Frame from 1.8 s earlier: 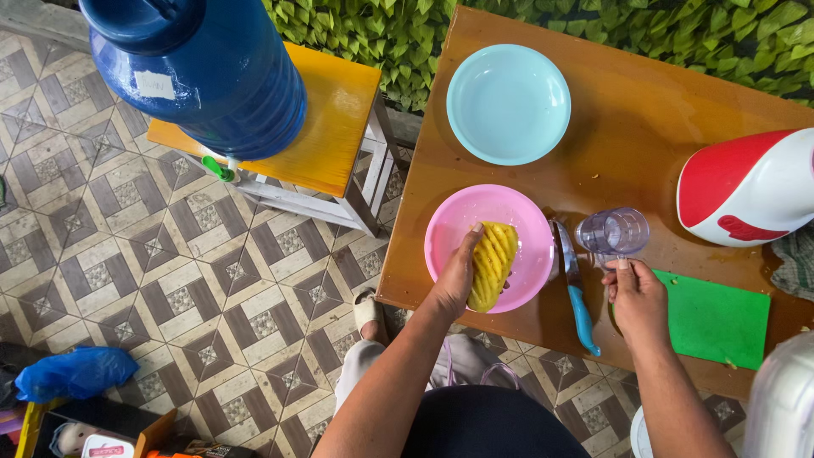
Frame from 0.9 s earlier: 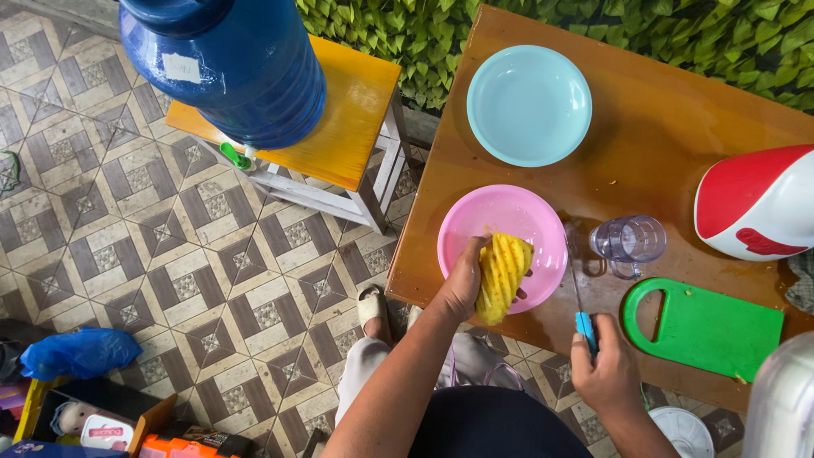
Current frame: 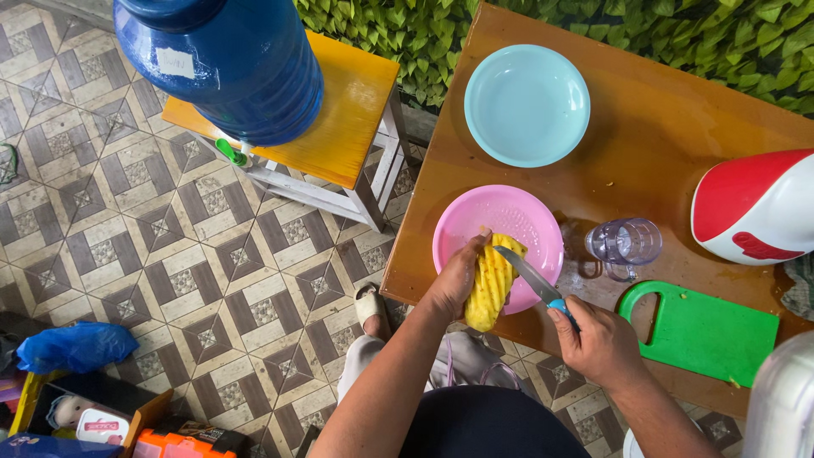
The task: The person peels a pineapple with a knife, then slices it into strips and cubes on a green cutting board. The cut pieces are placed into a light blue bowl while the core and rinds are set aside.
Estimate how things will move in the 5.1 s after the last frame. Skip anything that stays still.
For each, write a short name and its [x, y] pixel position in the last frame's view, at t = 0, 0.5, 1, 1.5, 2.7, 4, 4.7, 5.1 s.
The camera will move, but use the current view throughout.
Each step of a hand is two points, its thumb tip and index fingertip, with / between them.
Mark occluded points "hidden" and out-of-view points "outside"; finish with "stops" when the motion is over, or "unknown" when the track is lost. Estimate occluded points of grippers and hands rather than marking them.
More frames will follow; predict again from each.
peeled yellow pineapple: [491, 281] [493, 287] [489, 282] [493, 279] [495, 273] [497, 272] [497, 264] [493, 260]
knife with blue handle: [549, 296] [549, 291] [559, 283] [549, 298] [573, 297] [567, 258] [527, 307] [524, 310]
left hand: [484, 229]/[511, 260] [489, 236]/[513, 259] [486, 232]/[508, 259] [490, 238]/[501, 240] [493, 240]/[501, 243] [483, 240]/[500, 236] [469, 232]/[499, 227] [462, 228]/[487, 219]
right hand: [551, 311]/[561, 312] [548, 305]/[560, 311] [565, 296]/[564, 311] [552, 314]/[558, 327] [579, 298]/[565, 321] [554, 272]/[547, 289] [535, 323]/[524, 345] [527, 323]/[528, 343]

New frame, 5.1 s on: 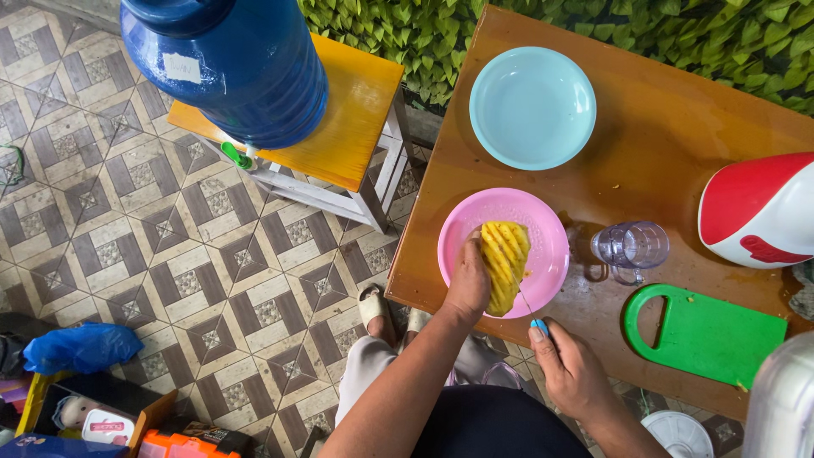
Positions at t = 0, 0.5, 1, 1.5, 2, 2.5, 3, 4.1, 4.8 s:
peeled yellow pineapple: [502, 266] [507, 267] [509, 271] [512, 273] [510, 274] [503, 274] [500, 279] [490, 266] [451, 275]
knife with blue handle: [533, 317] [533, 313] [543, 306] [542, 307] [539, 305] [564, 290] [563, 286] [565, 286] [508, 286]
left hand: [471, 233]/[497, 224] [479, 236]/[506, 230] [482, 234]/[511, 229] [486, 239]/[510, 232] [485, 241]/[508, 235] [474, 238]/[506, 238] [474, 247]/[499, 238] [459, 240]/[493, 241] [418, 244]/[443, 241]
right hand: [537, 330]/[538, 350] [534, 325]/[534, 337] [554, 323]/[540, 342] [552, 321]/[538, 344] [554, 318]/[539, 346] [571, 300]/[557, 321] [538, 280]/[548, 314] [543, 298]/[546, 313] [502, 290]/[507, 293]

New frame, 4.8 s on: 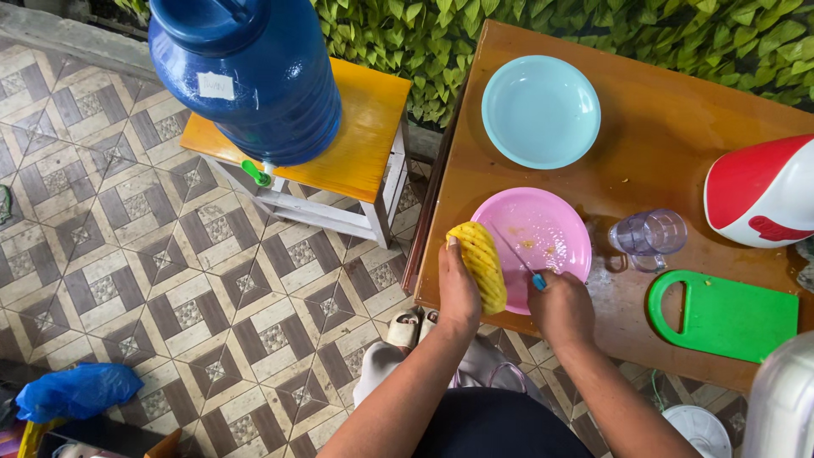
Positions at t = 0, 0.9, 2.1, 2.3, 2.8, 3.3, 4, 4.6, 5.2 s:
peeled yellow pineapple: [480, 266] [546, 294] [742, 376] [739, 359] [752, 346] [764, 347] [770, 349] [771, 355] [762, 350]
knife with blue handle: [533, 274] [626, 346] [786, 411] [791, 395] outside outside [812, 365] outside outside
left hand: [448, 238]/[468, 235] [565, 303]/[526, 259] [762, 353]/[745, 347] [768, 337]/[728, 322] [775, 316]/[758, 316] [780, 320]/[754, 305] [788, 327]/[766, 317] [795, 330]/[762, 320] [785, 319]/[743, 308]
right hand: [527, 278]/[533, 281] [609, 359]/[596, 348] [801, 411]/[760, 429] [808, 395]/[769, 414] outside/[798, 399] outside/[806, 401] outside/[803, 395] outside outside

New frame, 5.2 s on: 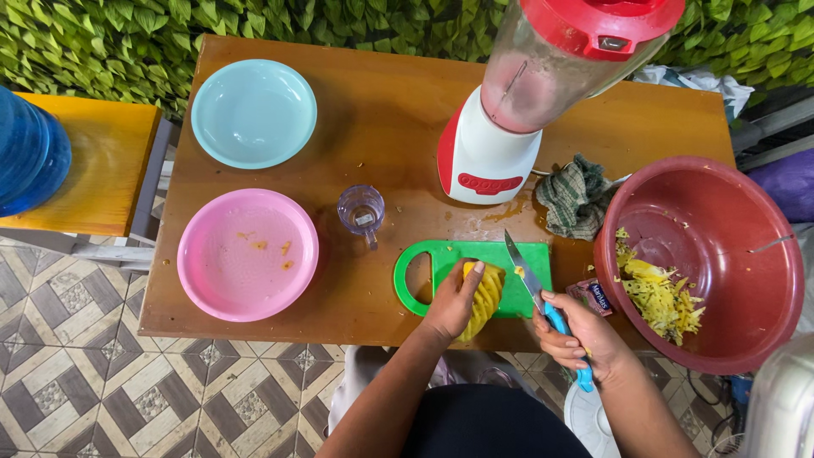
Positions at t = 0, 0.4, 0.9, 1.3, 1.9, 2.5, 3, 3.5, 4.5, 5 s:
peeled yellow pineapple: [482, 298] [477, 298] [606, 289] [630, 299] [700, 319] [716, 323] [710, 312] [548, 281] [487, 300] [482, 285]
knife with blue handle: [542, 302] [624, 313] [683, 318] [728, 315] [775, 336] [766, 336] [811, 333] [661, 334] [523, 300] [554, 316]
left hand: [481, 264]/[476, 261] [477, 259]/[483, 268] [609, 240]/[604, 257] [626, 239]/[645, 271] [699, 260]/[715, 289] [708, 264]/[743, 309] [697, 254]/[736, 297] [541, 249]/[526, 254] [497, 320]/[460, 289] [485, 275]/[463, 289]
right hand: [549, 294]/[546, 328] [635, 312]/[609, 338] [687, 322]/[664, 358] [725, 307]/[721, 347] [794, 330]/[757, 359] [783, 330]/[754, 362] outside/[799, 359] [661, 353]/[648, 366] [506, 301]/[507, 316] [544, 329]/[549, 342]

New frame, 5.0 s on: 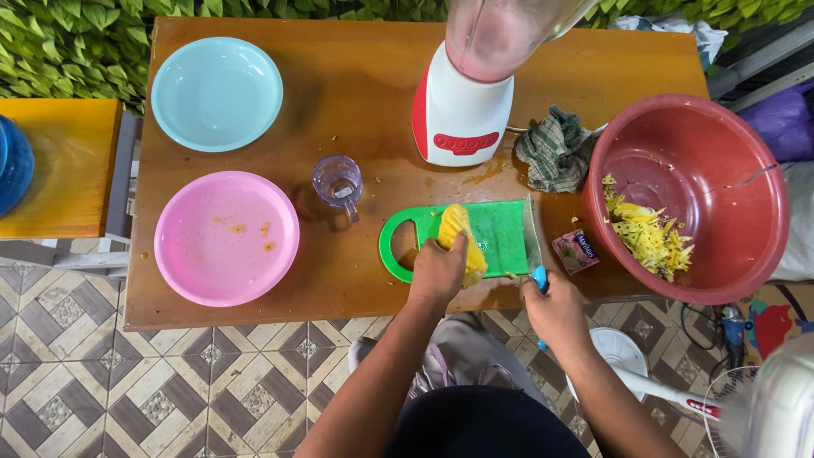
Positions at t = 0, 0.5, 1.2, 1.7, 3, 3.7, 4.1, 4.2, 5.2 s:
peeled yellow pineapple: [463, 243] [464, 230] [481, 234] [488, 227] [502, 223] [506, 225] [507, 228] [508, 227] [516, 234]
knife with blue handle: [537, 266] [525, 266] [514, 274] [520, 274] [536, 276] [527, 269] [524, 265] [524, 262] [534, 267]
left hand: [465, 232]/[445, 250] [479, 229]/[443, 240] [471, 233]/[453, 243] [489, 230]/[465, 236] [503, 220]/[477, 188] [501, 223]/[475, 191] [494, 222]/[472, 196] [494, 223]/[473, 197] [525, 275]/[514, 228]
right hand: [528, 280]/[534, 293] [517, 279]/[515, 292] [516, 291]/[515, 311] [528, 289]/[524, 306] [545, 288]/[535, 312] [534, 285]/[530, 304] [529, 278]/[526, 299] [529, 273]/[526, 295] [540, 279]/[533, 300]

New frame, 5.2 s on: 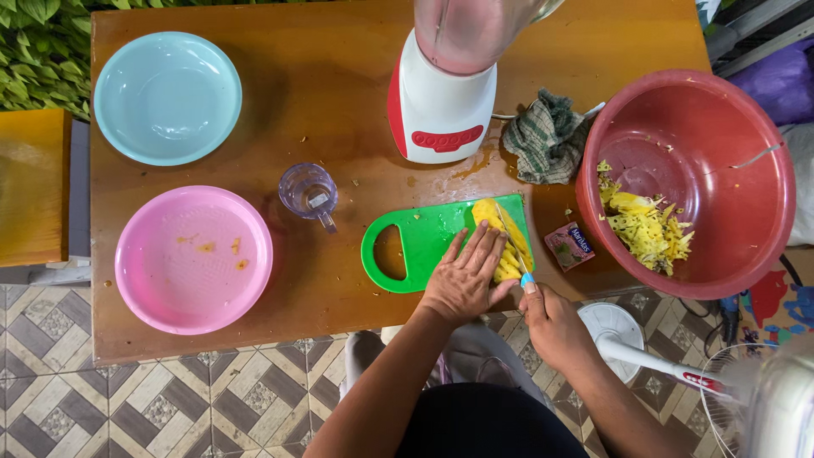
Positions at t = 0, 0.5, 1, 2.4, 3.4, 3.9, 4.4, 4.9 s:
peeled yellow pineapple: [504, 239] [504, 238] [506, 239] [498, 244] [503, 238] [487, 235] [477, 238] [479, 248]
knife with blue handle: [524, 272] [532, 292] [528, 287] [519, 301] [577, 276] [518, 274] [538, 253] [516, 249]
left hand: [515, 282]/[501, 233] [514, 282]/[498, 235] [514, 284]/[498, 236] [523, 276]/[478, 226] [515, 269]/[476, 228] [487, 259]/[462, 228] [469, 280]/[460, 232] [477, 280]/[445, 240]
right hand: [531, 286]/[524, 306] [538, 309]/[538, 322] [532, 301]/[538, 317] [515, 308]/[511, 316] [583, 292]/[571, 306] [519, 290]/[502, 300] [528, 267]/[520, 280] [508, 262]/[501, 274]

